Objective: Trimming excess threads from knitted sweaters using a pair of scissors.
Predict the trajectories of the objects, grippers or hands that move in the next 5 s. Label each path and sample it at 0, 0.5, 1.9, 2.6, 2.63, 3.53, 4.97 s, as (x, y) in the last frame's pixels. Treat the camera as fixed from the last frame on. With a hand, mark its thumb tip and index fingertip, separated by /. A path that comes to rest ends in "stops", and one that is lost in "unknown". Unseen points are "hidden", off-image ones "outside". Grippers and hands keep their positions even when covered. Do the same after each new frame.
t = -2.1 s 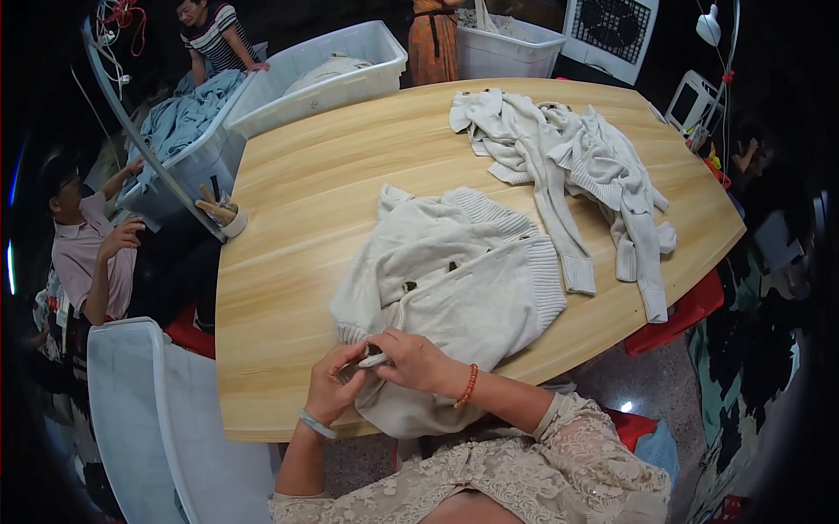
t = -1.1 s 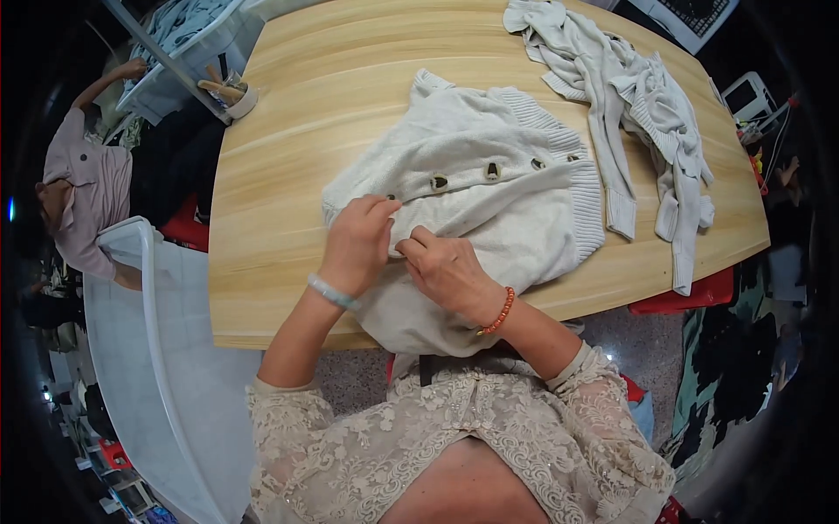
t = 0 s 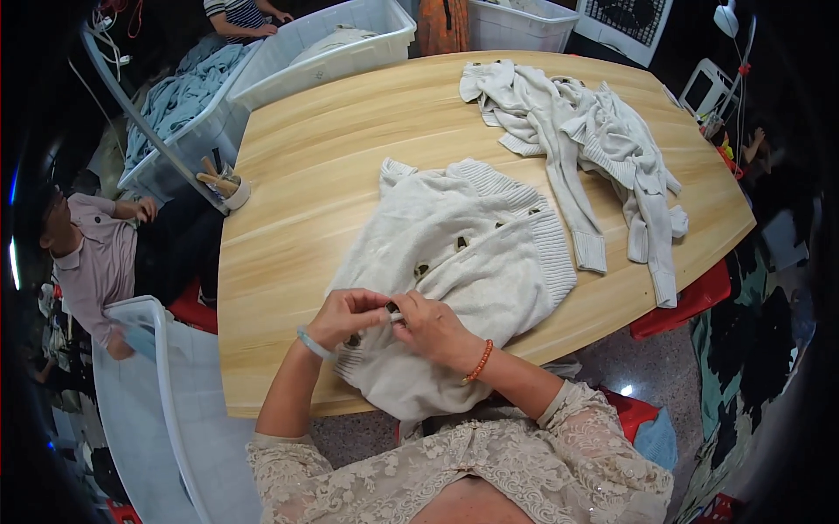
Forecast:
light grey knitted cardigan: (452, 278) (445, 277) (446, 281) (445, 277) (445, 278) (433, 291) (443, 288)
left hand: (384, 314)/(388, 310) (368, 323)/(381, 315) (420, 292)/(420, 294) (408, 309)/(413, 301) (407, 309)/(413, 302) (441, 294)/(449, 281) (435, 310)/(443, 297)
right hand: (396, 326)/(396, 303) (404, 324)/(395, 315) (428, 317)/(428, 295) (434, 316)/(425, 300) (435, 316)/(425, 301) (459, 313)/(458, 306) (460, 317)/(458, 295)

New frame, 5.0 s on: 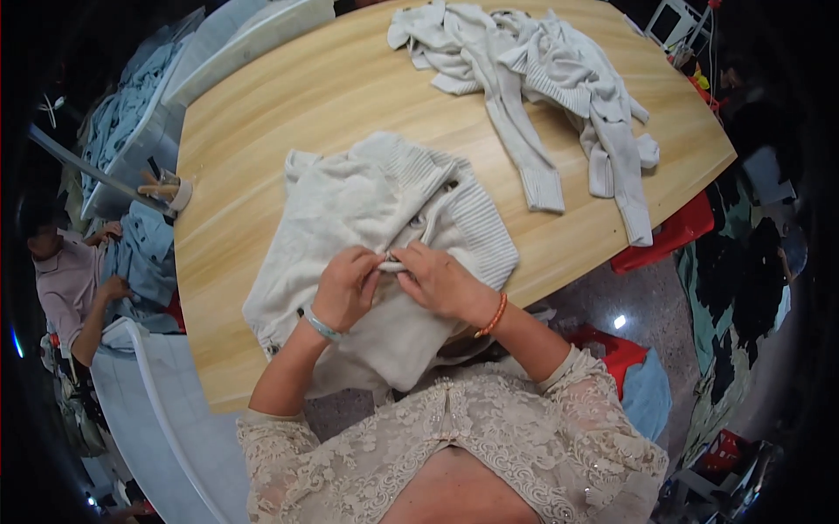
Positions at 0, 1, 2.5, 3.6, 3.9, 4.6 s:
light grey knitted cardigan: (380, 249) (375, 252) (387, 265) (386, 260) (385, 262) (385, 267)
left hand: (374, 273)/(381, 258) (418, 227)/(421, 220) (417, 255)/(407, 247) (464, 225)/(465, 224) (452, 249)/(462, 233) (411, 268)/(405, 238)
right hand: (403, 276)/(397, 254) (447, 260)/(443, 250) (459, 265)/(462, 254) (469, 249)/(479, 227) (471, 256)/(473, 233) (481, 235)/(486, 236)

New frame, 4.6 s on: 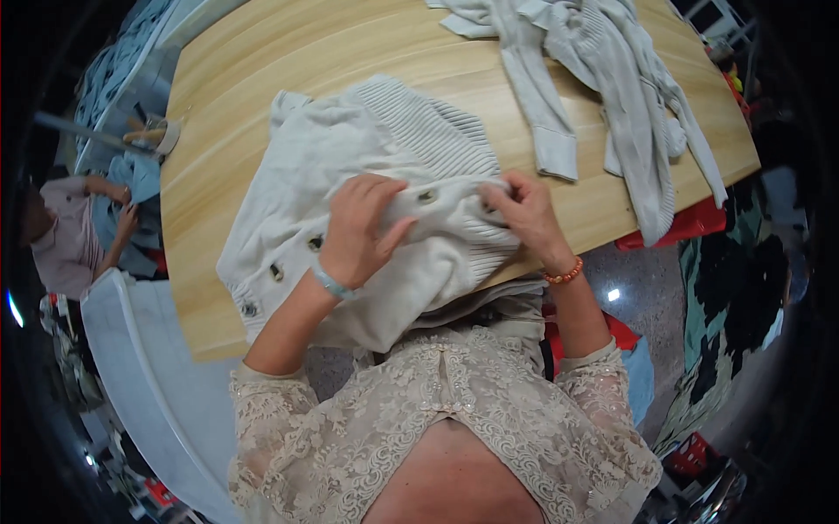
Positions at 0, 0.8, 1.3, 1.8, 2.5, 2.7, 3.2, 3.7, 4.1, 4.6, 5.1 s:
light grey knitted cardigan: (374, 216) (366, 216) (411, 253) (511, 258) hidden outside stops
light grey knitted cardigan: (518, 33) (518, 33) (518, 33) (518, 33) (518, 33) (518, 33) (476, 14) (455, 66) (434, 98) (433, 104) (466, 136)
light grey knitted cardigan: hidden hidden hidden hidden hidden hidden (649, 164) (685, 123) (643, 83) (617, 58) (617, 58)
light grey knitted cardigan: (616, 65) (616, 65) (616, 65) (616, 65) (616, 65) (616, 65) (579, 26) (580, 10) outside outside outside
left hand: (400, 220)/(396, 186) (263, 279)/(246, 257) (347, 301)/(311, 205) (533, 371)/(543, 322) unknown
right hand: (483, 191)/(488, 192) (425, 242)/(416, 188) (399, 272)/(390, 230) (513, 148)/(502, 116) (526, 143)/(527, 126) (595, 108)/(610, 92) (579, 73)/(609, 57) (589, 97)/(590, 61) (584, 58)/(587, 39) (585, 86)/(584, 64) (543, 119)/(519, 90)

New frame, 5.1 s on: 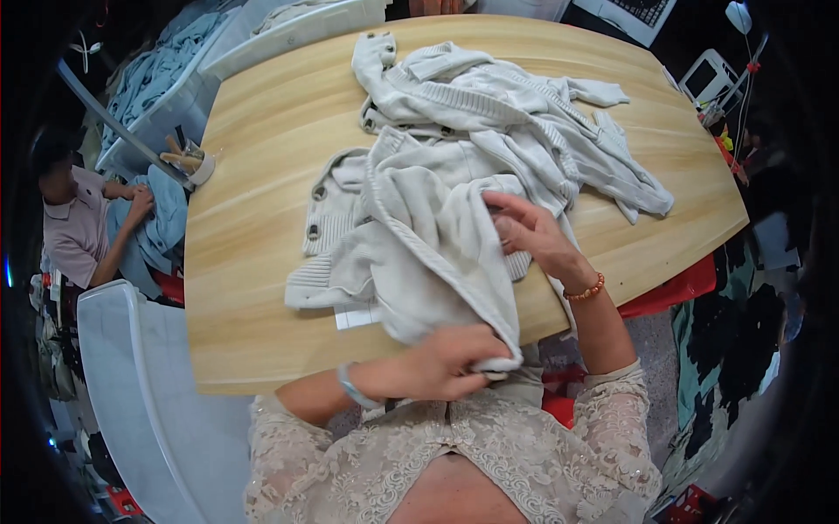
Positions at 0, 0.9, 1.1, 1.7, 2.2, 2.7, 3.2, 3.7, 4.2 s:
light grey knitted cardigan: (426, 249) (641, 279) (685, 218) (380, 223) (373, 230) (368, 243) (402, 251) (393, 249) (393, 249)
left hand: (482, 369)/(504, 348) (572, 225)/(561, 199) (749, 168)/(735, 154) (257, 286)/(238, 265) (279, 323)/(292, 296) (245, 324)/(252, 320) (273, 290)/(278, 280) (303, 505)/(362, 497) outside
right hand: (495, 234)/(484, 200) (790, 249)/(790, 225) unknown

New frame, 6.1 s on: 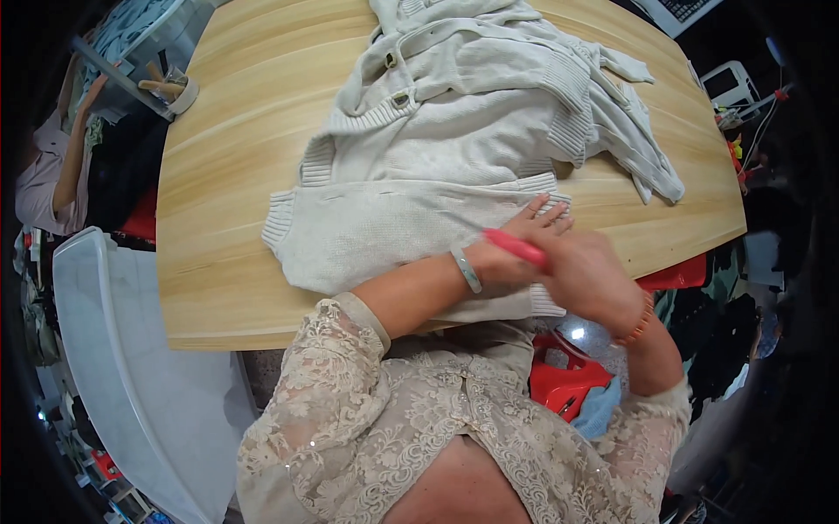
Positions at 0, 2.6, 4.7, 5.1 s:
light grey knitted cardigan: (433, 177) (450, 174) (483, 184) (493, 180)
red-handled tool with metal tip: (518, 248) (434, 261) (566, 323) (589, 338)
left hand: (541, 247)/(562, 223) (323, 230)/(325, 218) (497, 261)/(503, 247) (537, 268)/(538, 258)
right hand: (539, 268)/(538, 247) (455, 282)/(451, 257) (568, 345)/(573, 327) (589, 357)/(597, 342)

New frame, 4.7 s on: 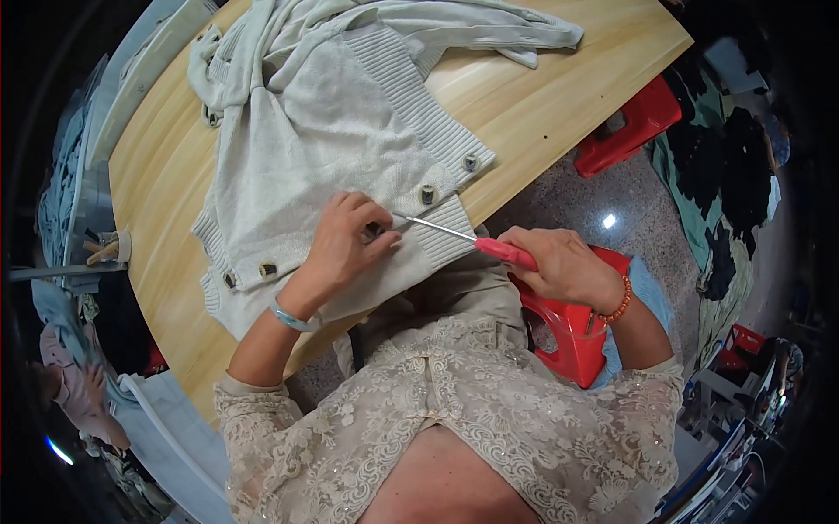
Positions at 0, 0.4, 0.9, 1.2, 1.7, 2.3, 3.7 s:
light grey knitted cardigan: (334, 170) (341, 161) (325, 175) (305, 188) (285, 215) (299, 200) (313, 232)
red-handled tool with metal tip: (498, 249) (540, 250) (568, 229) (524, 176) (441, 111) (384, 96) (452, 144)
left hand: (389, 229)/(385, 214) (439, 210)/(434, 200) (478, 183)/(474, 163) (358, 244)/(353, 197) (193, 265)/(195, 246) (217, 226)/(196, 206) (283, 247)/(256, 217)
right hand: (513, 271)/(509, 249) (550, 270)/(554, 248) (568, 249)/(573, 233) (520, 204)/(530, 190) (457, 140)/(451, 119) (400, 130)/(398, 111) (468, 179)/(480, 171)

